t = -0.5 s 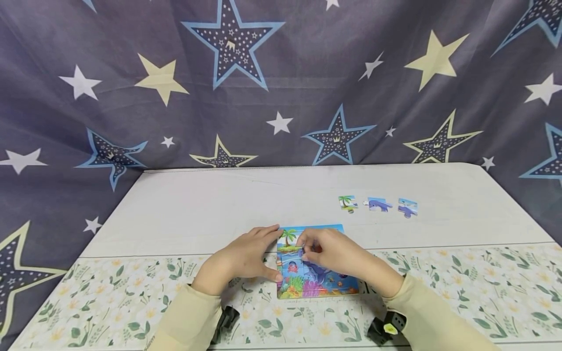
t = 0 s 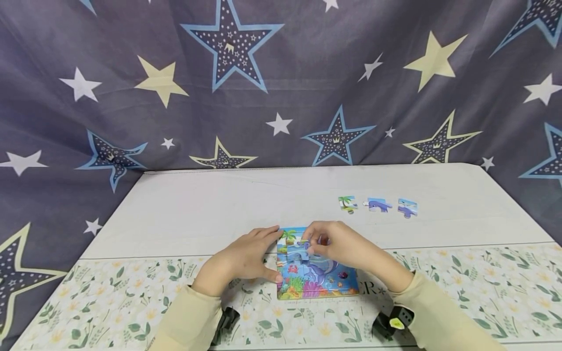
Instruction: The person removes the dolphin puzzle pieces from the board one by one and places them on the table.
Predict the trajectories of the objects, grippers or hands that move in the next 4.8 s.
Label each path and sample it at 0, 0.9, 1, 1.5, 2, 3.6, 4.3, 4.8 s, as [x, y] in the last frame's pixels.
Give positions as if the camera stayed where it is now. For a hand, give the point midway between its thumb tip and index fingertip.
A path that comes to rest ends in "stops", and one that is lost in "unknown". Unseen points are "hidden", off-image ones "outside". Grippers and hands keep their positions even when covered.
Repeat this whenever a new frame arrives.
blue puzzle piece with island shore and water: [297, 253] [326, 231] [328, 231] [343, 219] [350, 220] [354, 223] stops
right hand: [301, 247] [328, 225] [331, 223] [345, 216] [351, 213] [342, 216] [315, 236] [307, 249]

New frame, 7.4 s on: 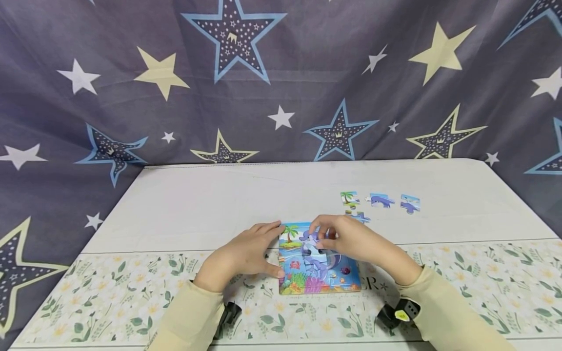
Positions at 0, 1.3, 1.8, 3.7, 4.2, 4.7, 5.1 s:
puzzle piece with small dolphin's head: [313, 243] [332, 225] [346, 219] [381, 212] [382, 214] stops
right hand: [308, 241] [325, 221] [339, 213] [376, 206] [376, 207] [375, 203] [370, 204]

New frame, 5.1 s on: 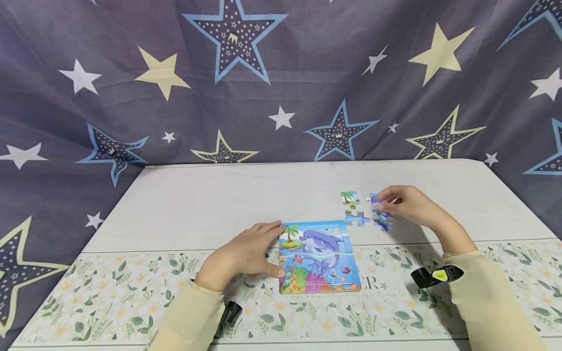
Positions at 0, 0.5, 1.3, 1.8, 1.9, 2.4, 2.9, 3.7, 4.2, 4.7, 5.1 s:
puzzle piece with purple dolphin's back: [339, 248] [339, 248] [339, 248] [339, 248] [339, 248] [336, 249] [336, 246] [339, 240] [355, 220] [374, 210] [394, 209]
right hand: [370, 204] [358, 211] [328, 243] [326, 251] [326, 251] [326, 249] [325, 250] [330, 239] [348, 218] [367, 209] [385, 203]

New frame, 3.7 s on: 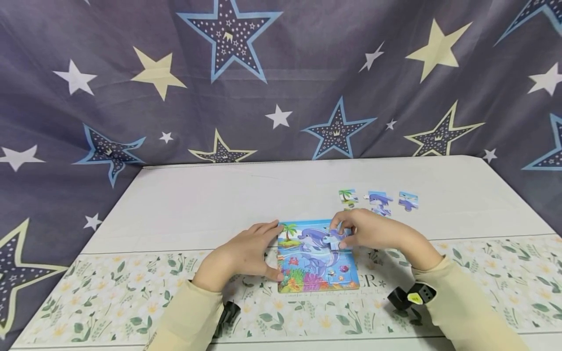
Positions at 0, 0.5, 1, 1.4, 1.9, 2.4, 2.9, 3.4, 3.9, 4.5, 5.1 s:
puzzle piece with purple dolphin's back: [336, 239] [352, 218] [371, 208] [392, 207] [403, 208] [408, 213] [409, 216] stops
right hand: [328, 238] [345, 217] [365, 207] [383, 201] [399, 201] [402, 208] [404, 210] [406, 210] [380, 206] [335, 218] [300, 247]

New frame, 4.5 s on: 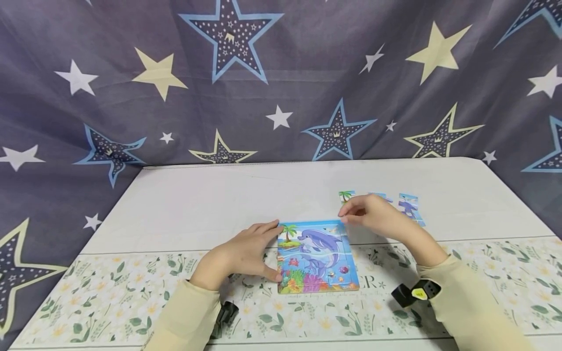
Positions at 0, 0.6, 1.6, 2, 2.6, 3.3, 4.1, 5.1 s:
puzzle piece with red sea creature and green seaweed: [293, 273] [293, 273] [292, 271] [293, 271] [293, 270] [294, 269] [306, 258] [345, 229]
right hand: [335, 219] [300, 247] [288, 266] [288, 269] [288, 268] [291, 259] [301, 245] [338, 219]

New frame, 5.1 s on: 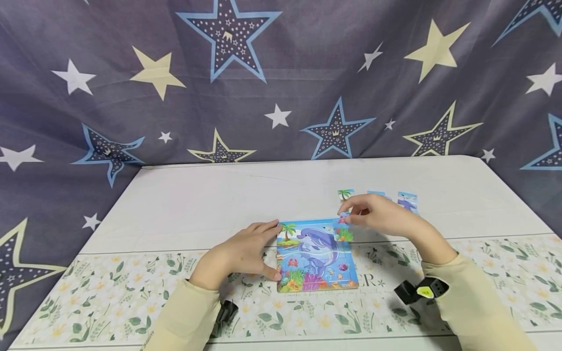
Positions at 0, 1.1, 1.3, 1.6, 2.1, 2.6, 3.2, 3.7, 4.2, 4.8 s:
puzzle piece with red sea creature and green seaweed: [344, 228] [361, 234] stops
right hand: [337, 218] [352, 223] [351, 224] [350, 227] [350, 226] [340, 224] [321, 243] [310, 258] [305, 269] [303, 270]

